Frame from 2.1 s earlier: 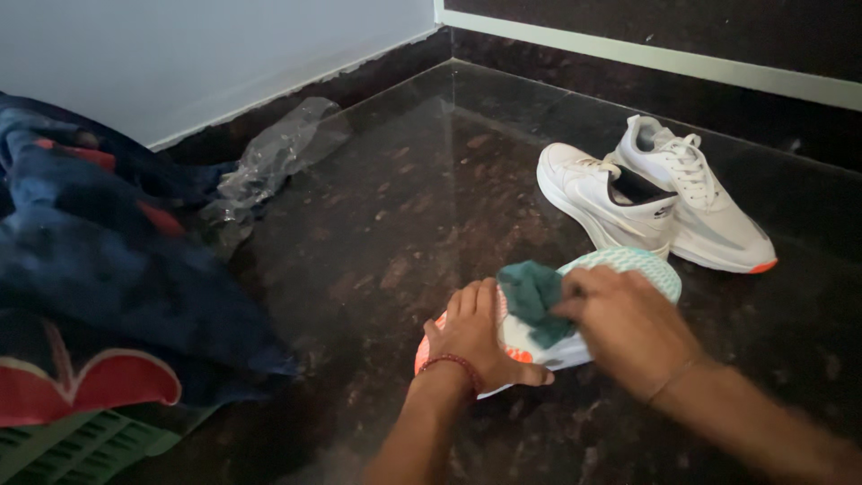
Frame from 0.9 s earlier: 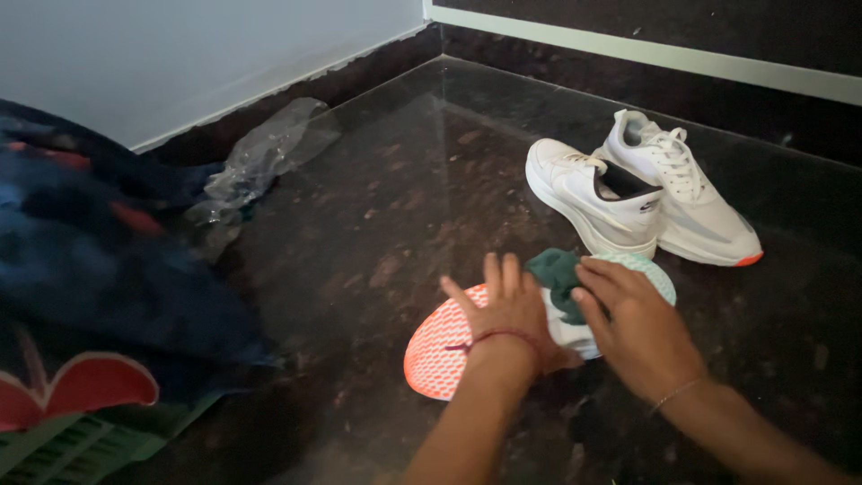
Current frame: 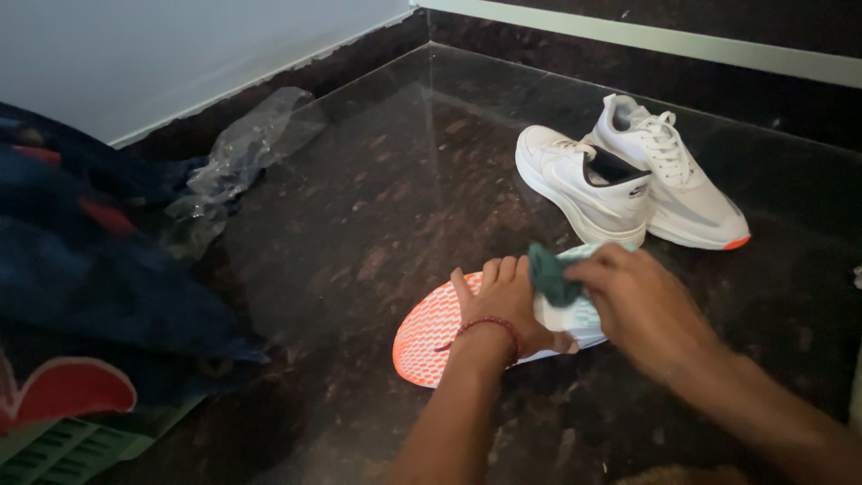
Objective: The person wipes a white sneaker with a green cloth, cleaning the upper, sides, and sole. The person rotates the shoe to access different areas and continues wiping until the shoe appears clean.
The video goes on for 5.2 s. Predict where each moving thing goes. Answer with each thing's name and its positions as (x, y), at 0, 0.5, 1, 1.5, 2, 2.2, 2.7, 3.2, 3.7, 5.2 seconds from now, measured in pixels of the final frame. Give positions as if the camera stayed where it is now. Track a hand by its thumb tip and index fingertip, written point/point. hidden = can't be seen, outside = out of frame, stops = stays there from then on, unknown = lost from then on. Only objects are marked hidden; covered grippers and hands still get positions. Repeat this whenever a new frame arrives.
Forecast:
white sneaker with orange and blue sole: (529, 311) (532, 312) (531, 314) (529, 315) (530, 317) (525, 317) (545, 354) (550, 364) (540, 338) (525, 335)
green cloth: (552, 273) (570, 240) (591, 255) (622, 290) (652, 248) (648, 303) (657, 271) (599, 303) (583, 294) (612, 268)
left hand: (573, 357)/(529, 265) (574, 354)/(531, 270) (575, 358)/(532, 267) (574, 358)/(532, 271) (574, 359)/(529, 275) (572, 347)/(517, 273) (566, 342)/(549, 282) (591, 414)/(521, 315) (563, 371)/(509, 290) (566, 372)/(523, 252)
right hand: (589, 291)/(566, 276) (609, 245)/(586, 230) (634, 275)/(610, 246) (668, 317)/(649, 293) (648, 274)/(670, 262) (634, 296)/(661, 288) (687, 290)/(691, 275) (617, 310)/(613, 295) (619, 303)/(600, 286) (616, 293)/(617, 278)

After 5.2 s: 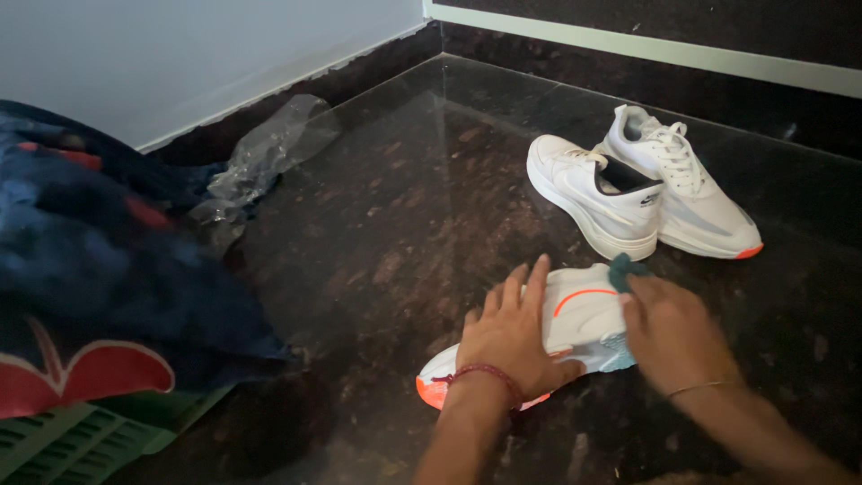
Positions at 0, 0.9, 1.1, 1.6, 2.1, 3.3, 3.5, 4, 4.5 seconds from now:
white sneaker with orange and blue sole: (539, 337) (539, 355) (532, 341) (532, 330) (532, 326) (530, 326) (533, 323) (527, 330) (527, 337)
green cloth: (625, 273) (540, 301) (512, 296) (510, 287) (434, 286) (531, 280) (499, 283) (416, 299) (396, 317)
left hand: (580, 374)/(538, 256) (529, 322)/(525, 307) (499, 311)/(494, 302) (518, 300)/(501, 293) (434, 283)/(425, 297) (568, 319)/(533, 273) (516, 310)/(492, 291) (421, 298)/(413, 313) (404, 313)/(417, 331)
right hand: (629, 298)/(630, 284) (601, 397)/(568, 289) (580, 392)/(587, 282) (571, 378)/(581, 268) (571, 371)/(584, 263) (569, 362)/(582, 264) (571, 375)/(587, 264) (574, 384)/(583, 269) (578, 392)/(587, 278)

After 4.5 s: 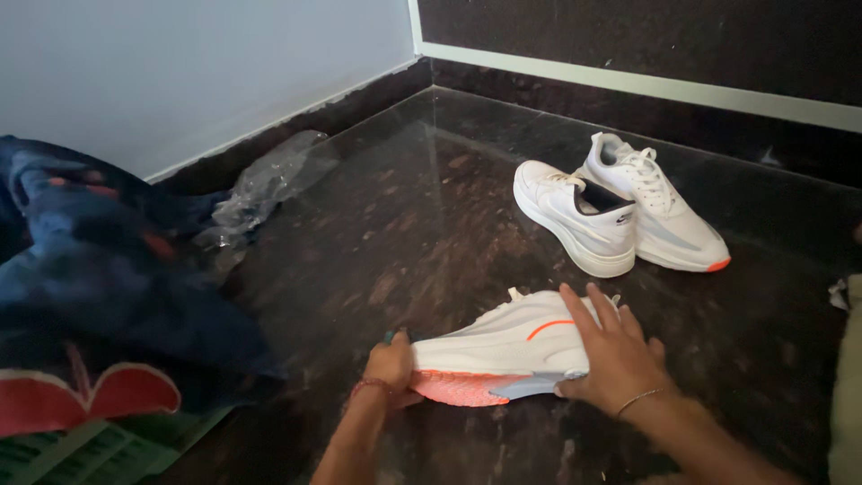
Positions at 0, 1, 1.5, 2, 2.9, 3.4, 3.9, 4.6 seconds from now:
white sneaker with orange and blue sole: (516, 350) (495, 278) (606, 294) (601, 341) (555, 327) stops
green cloth: (392, 335) (452, 151) (541, 276) (512, 303) (454, 287) (477, 275) (563, 281) (553, 281)
left hand: (400, 331)/(413, 349) (471, 176)/(466, 176) (561, 313)/(542, 276) (526, 352)/(511, 310) (482, 305)/(448, 287) (501, 303)/(472, 272) (582, 325)/(558, 282) (592, 317)/(549, 286)
right hand: (564, 400)/(568, 292) (493, 279)/(515, 232) (658, 287)/(688, 244) (672, 373)/(707, 332) (618, 362)/(599, 286) (619, 364)/(596, 284) (619, 368)/(596, 283) (604, 346)/(586, 273)

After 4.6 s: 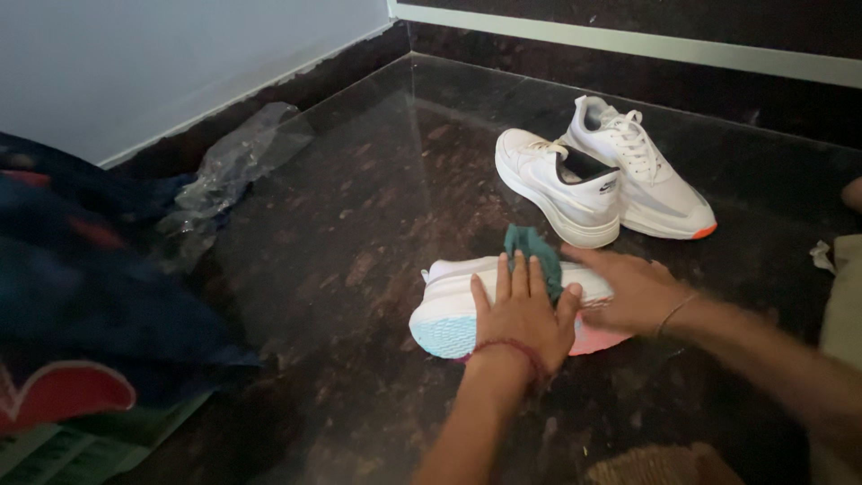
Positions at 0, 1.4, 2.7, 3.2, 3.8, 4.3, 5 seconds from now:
green cloth: (533, 253) (548, 257) (567, 260) (546, 261) (552, 284) (640, 271) (499, 288)
left hand: (573, 290)/(530, 258) (520, 341)/(489, 248) (517, 346)/(485, 252) (510, 345)/(486, 253) (515, 349)/(486, 255) (515, 350)/(483, 253) (532, 346)/(479, 244)
right hand: (586, 318)/(569, 244) (516, 293)/(523, 251) (539, 303)/(542, 271) (511, 301)/(517, 260) (553, 266)/(567, 275) (653, 262)/(651, 264) (508, 262)/(500, 246)

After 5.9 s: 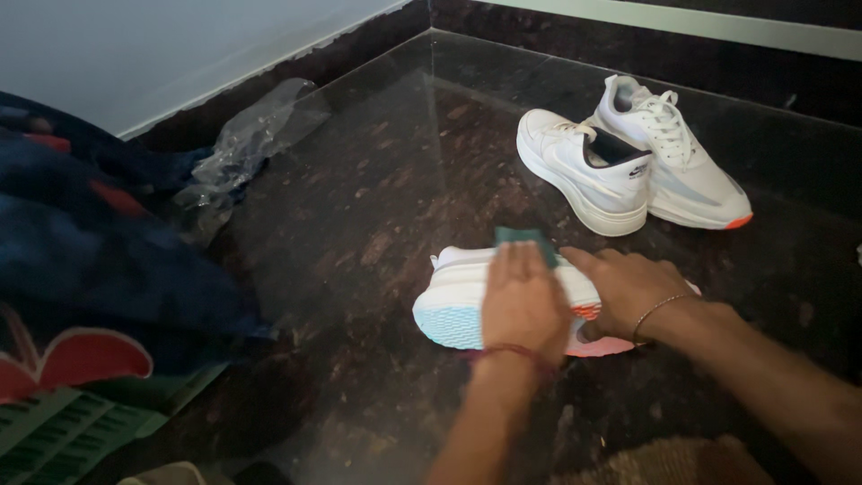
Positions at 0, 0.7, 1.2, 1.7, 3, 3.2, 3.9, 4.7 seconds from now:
green cloth: (524, 244) (430, 263) (435, 258) (438, 254) (504, 272) (493, 280) (479, 281) (561, 286)
left hand: (555, 274)/(530, 238) (445, 267)/(442, 285) (467, 266)/(439, 262) (468, 268)/(439, 252) (505, 246)/(492, 247) (475, 249)/(453, 209) (464, 268)/(447, 242) (527, 206)/(493, 185)
right hand: (587, 330)/(567, 249) (587, 343)/(566, 248) stops

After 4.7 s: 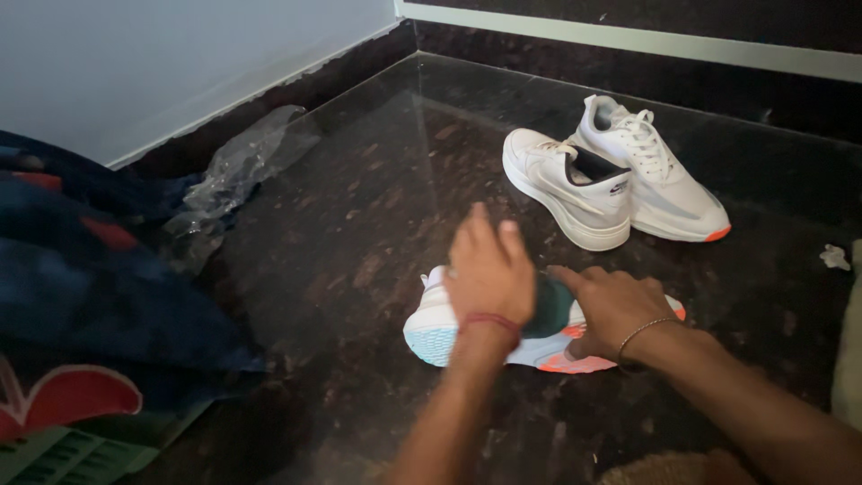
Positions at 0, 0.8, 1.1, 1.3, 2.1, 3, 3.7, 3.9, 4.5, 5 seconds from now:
white sneaker with orange and blue sole: (541, 319) (533, 320) (534, 318) (533, 319) (532, 317) (532, 320) (528, 320) (531, 321) (527, 322) (530, 349)
green cloth: (545, 304) (515, 286) (622, 288) (624, 287) (654, 297) (644, 306) (613, 265) (545, 264) hidden hidden
left hand: (509, 227)/(477, 207) (464, 277)/(455, 267) (463, 277)/(453, 272) (462, 277)/(452, 271) (477, 282)/(449, 274) (476, 283)/(447, 277) (475, 285)/(446, 279) (475, 286)/(446, 279) (474, 305)/(442, 287) (423, 281)/(415, 311)
right hand: (578, 360)/(554, 267) (524, 300)/(517, 265) (636, 275)/(626, 267) (627, 260)/(612, 271) (632, 273)/(624, 281) (626, 260)/(610, 267) (608, 301)/(616, 268) (534, 301)/(547, 269) (590, 258)/(608, 284) (611, 302)/(611, 319)

